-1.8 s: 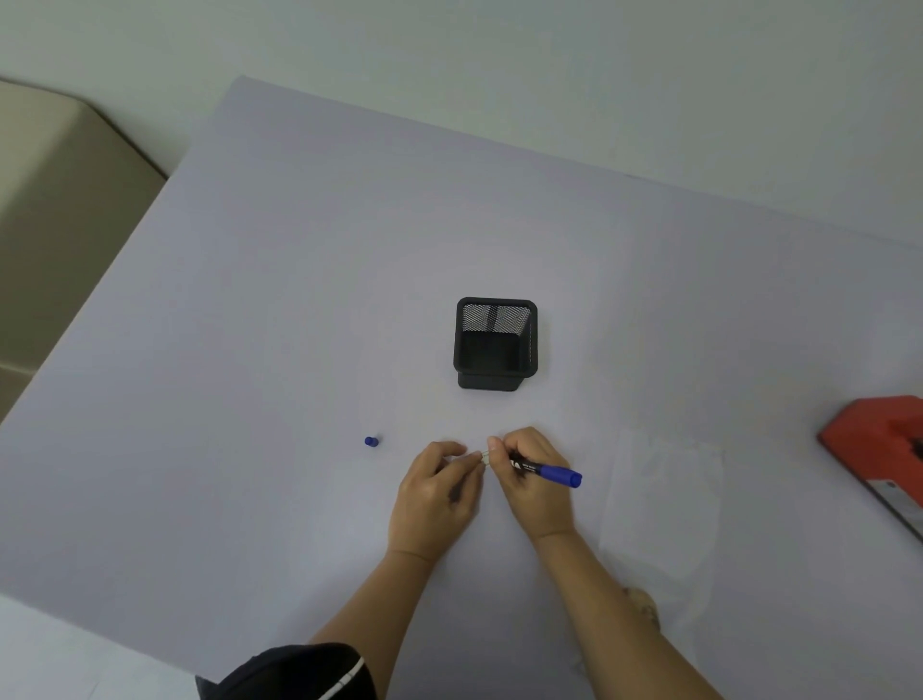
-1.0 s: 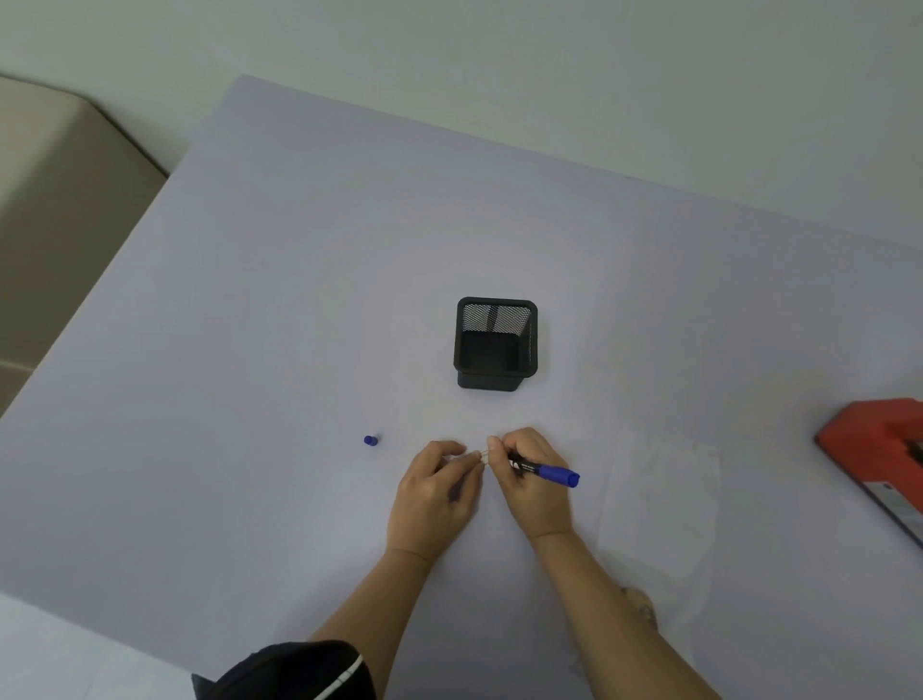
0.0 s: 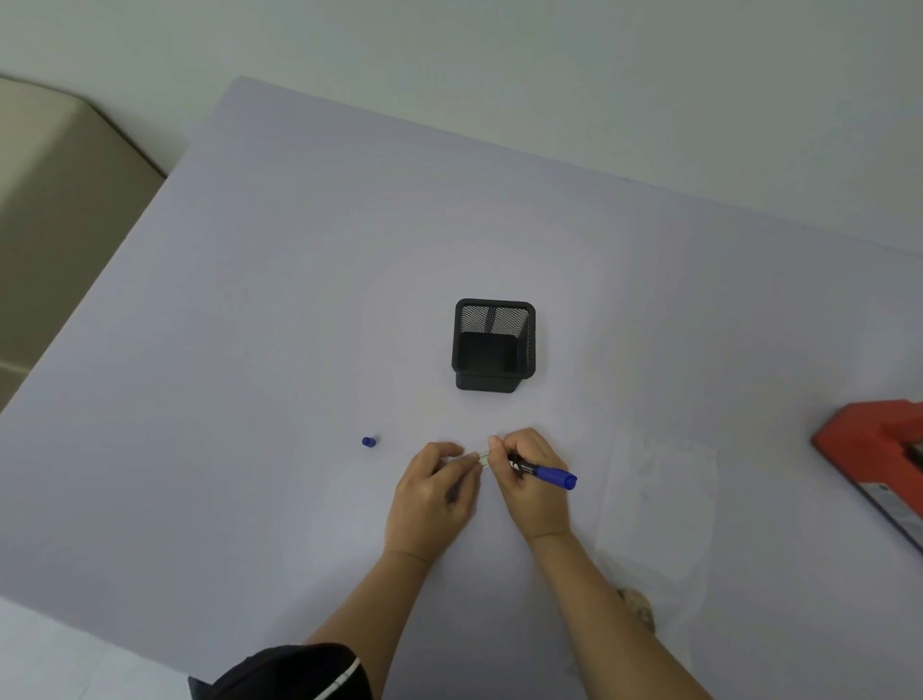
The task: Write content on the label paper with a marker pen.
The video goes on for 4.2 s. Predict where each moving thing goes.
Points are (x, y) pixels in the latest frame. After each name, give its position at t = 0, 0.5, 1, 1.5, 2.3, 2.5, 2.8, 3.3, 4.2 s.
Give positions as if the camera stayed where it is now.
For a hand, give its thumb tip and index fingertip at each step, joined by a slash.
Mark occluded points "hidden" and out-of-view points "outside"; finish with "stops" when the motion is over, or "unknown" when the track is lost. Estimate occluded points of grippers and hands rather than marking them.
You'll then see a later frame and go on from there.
blue marker pen: (534, 471) (530, 473) (528, 474) (528, 474) (527, 471) (529, 472) (528, 471) (547, 462) (694, 465)
left hand: (474, 467)/(473, 462) (474, 467)/(472, 462) (472, 466)/(472, 459) (472, 465)/(474, 458) (473, 465)/(474, 461) (473, 466)/(474, 460) (473, 466)/(474, 460) (473, 466)/(472, 461) (390, 435)/(393, 398)
right hand: (497, 441)/(502, 463) (495, 441)/(502, 464) (492, 442)/(499, 464) (491, 444)/(500, 467) (493, 443)/(502, 466) (494, 441)/(501, 465) (494, 441)/(501, 465) (503, 430)/(509, 458) (676, 435)/(644, 459)

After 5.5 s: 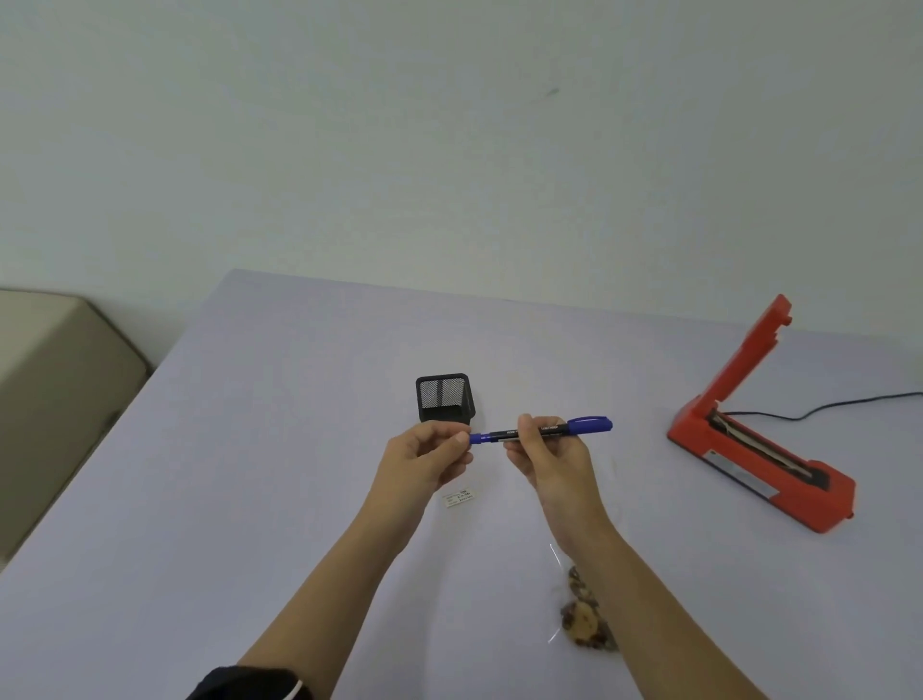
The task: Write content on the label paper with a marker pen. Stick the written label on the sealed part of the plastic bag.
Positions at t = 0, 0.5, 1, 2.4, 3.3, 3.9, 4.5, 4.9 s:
blue marker pen: (539, 432) (529, 428) (483, 372) (451, 395) stops
small blue pen cap: (469, 439) (467, 438) (435, 392) hidden hidden hidden hidden hidden
small white label: (457, 498) (457, 498) (457, 498) (454, 498) (489, 447) (497, 453) stops
left hand: (462, 437)/(473, 432) (458, 429)/(469, 433) (427, 389)/(435, 388) (441, 497)/(441, 496) (474, 452)/(468, 432) (477, 467)/(472, 442) (474, 465)/(473, 449) (479, 459)/(472, 442)
right hand: (523, 417)/(519, 425) (506, 418)/(503, 425) (522, 339)/(516, 344) (464, 495)/(461, 493) (503, 449)/(498, 436) (512, 454)/(506, 441) stops

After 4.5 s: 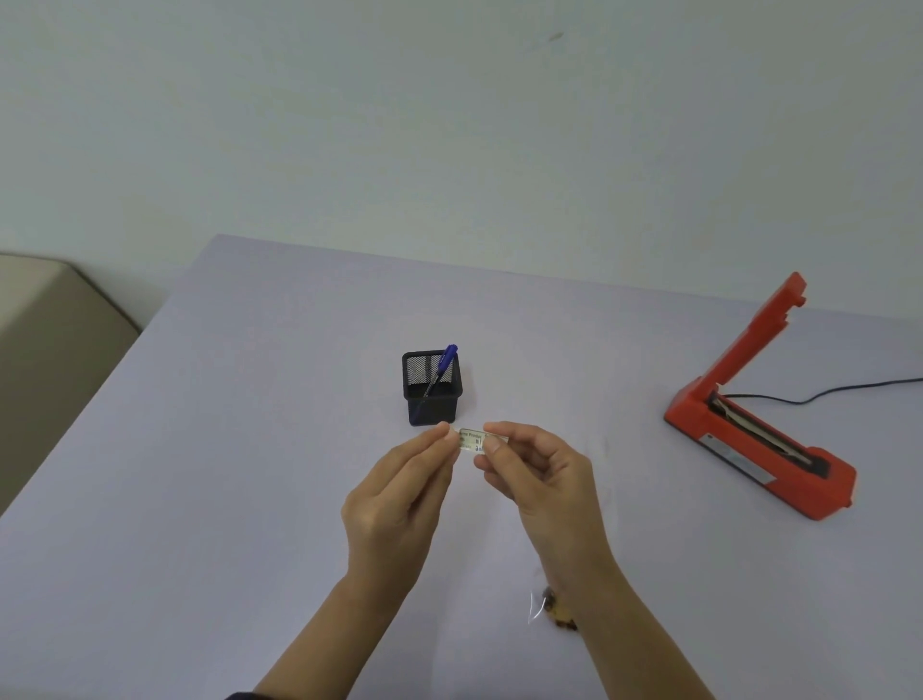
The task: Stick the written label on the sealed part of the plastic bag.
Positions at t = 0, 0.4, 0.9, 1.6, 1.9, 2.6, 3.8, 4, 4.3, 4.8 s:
small white label: (476, 439) (479, 439) (487, 444) (491, 447) (492, 450) (491, 455) (486, 447) (480, 438) (482, 429) (482, 421)
left hand: (450, 453)/(451, 435) (454, 448)/(450, 428) (464, 443)/(470, 441) (464, 447)/(474, 448) (461, 448)/(472, 448) (458, 452)/(473, 457) (451, 441)/(465, 442) (448, 437)/(460, 435) (451, 429)/(463, 426) (452, 424)/(463, 421)
right hand: (488, 441)/(483, 428) (491, 440)/(487, 427) (497, 443)/(490, 432) (507, 443)/(496, 426) (508, 445)/(499, 413) (507, 454)/(493, 441) (498, 462)/(492, 428) (496, 450)/(491, 416) (494, 443)/(489, 412) (491, 433)/(491, 419)

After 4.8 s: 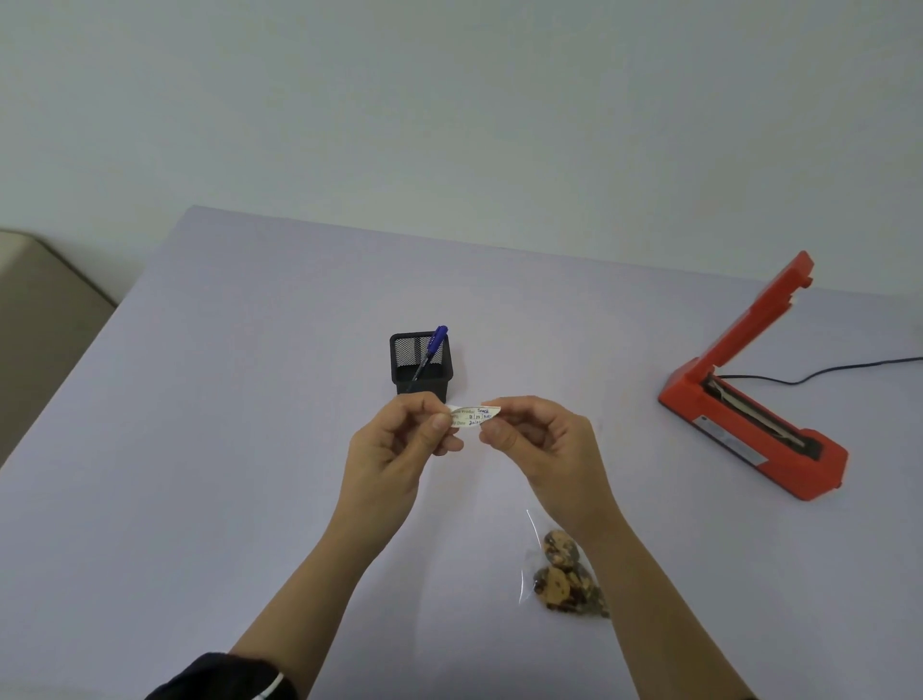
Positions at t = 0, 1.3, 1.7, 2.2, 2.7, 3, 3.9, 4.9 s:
small white label: (473, 416) (543, 461) (571, 470) (570, 473) (570, 474) (567, 474) (573, 474) (576, 325)
clear plastic bag of dried slices: (560, 531) (560, 531) (560, 531) (560, 531) (560, 531) (560, 531) (560, 531) (564, 370)
left hand: (441, 417)/(452, 414) (523, 455)/(527, 459) (555, 464)/(561, 468) (554, 464)/(555, 468) (553, 477)/(555, 467) (540, 498)/(553, 473) (533, 478)/(542, 446) (541, 351)/(540, 355)
right hand: (482, 427)/(482, 413) (578, 480)/(590, 449) (573, 497)/(587, 455) (585, 478)/(591, 452) (584, 479)/(591, 451) (582, 474)/(588, 451) (616, 460)/(628, 435) (595, 353)/(601, 356)

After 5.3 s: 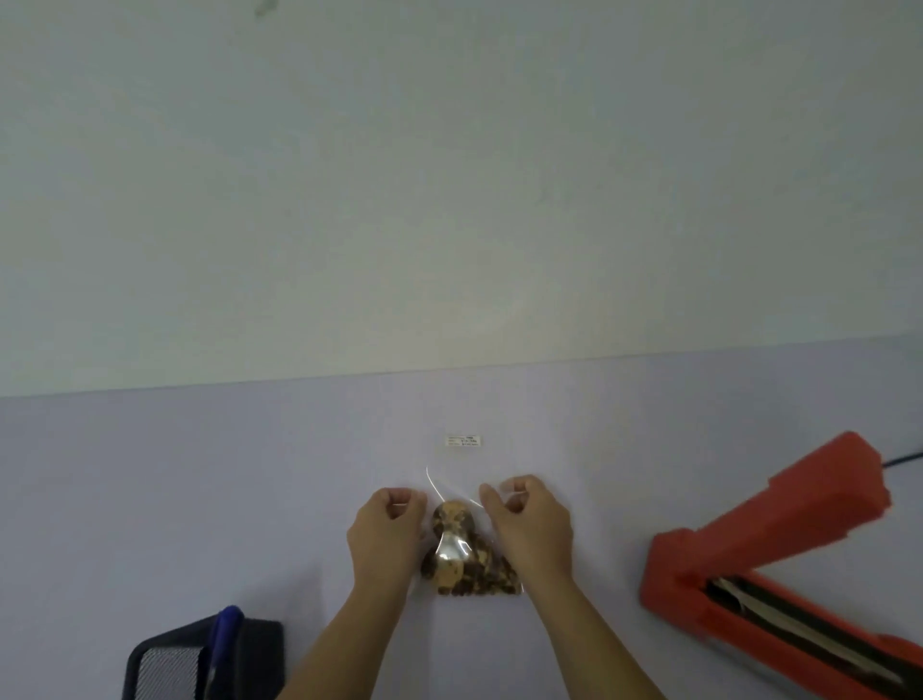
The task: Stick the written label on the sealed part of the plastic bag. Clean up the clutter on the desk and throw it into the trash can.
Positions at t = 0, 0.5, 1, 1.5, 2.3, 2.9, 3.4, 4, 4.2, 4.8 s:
blue marker pen: (221, 657) (221, 657) (221, 657) (352, 395) (370, 361) stops
black mesh pen holder: (205, 664) (205, 664) (205, 664) (343, 418) (361, 376) stops
left hand: (415, 494)/(418, 502) (417, 488)/(397, 474) (255, 681)/(154, 615) (379, 404)/(315, 370) (304, 690)/(307, 638) outside outside outside outside outside
right hand: (489, 483)/(505, 485) (476, 473)/(510, 463) (410, 696)/(441, 646) (413, 692)/(440, 617) (413, 688)/(443, 609) (408, 694)/(439, 614) outside outside outside outside

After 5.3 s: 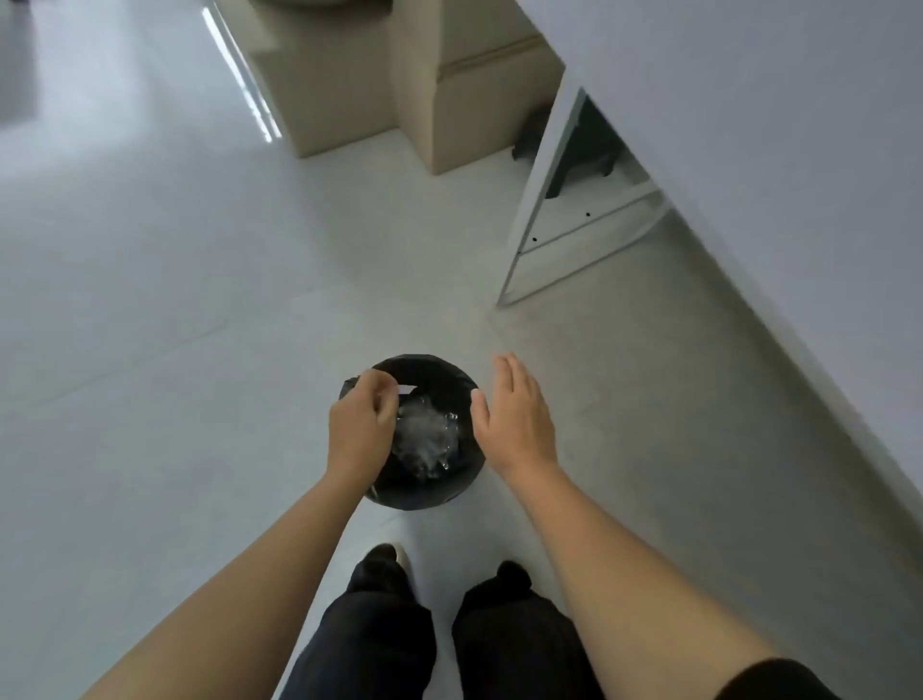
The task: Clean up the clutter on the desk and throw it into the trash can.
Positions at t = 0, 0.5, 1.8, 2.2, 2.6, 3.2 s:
white label backing paper: (404, 390) (414, 445) hidden hidden hidden hidden
left hand: (390, 389)/(398, 392) (407, 437)/(407, 439) unknown
right hand: (477, 391)/(500, 357) (485, 437)/(492, 432) unknown

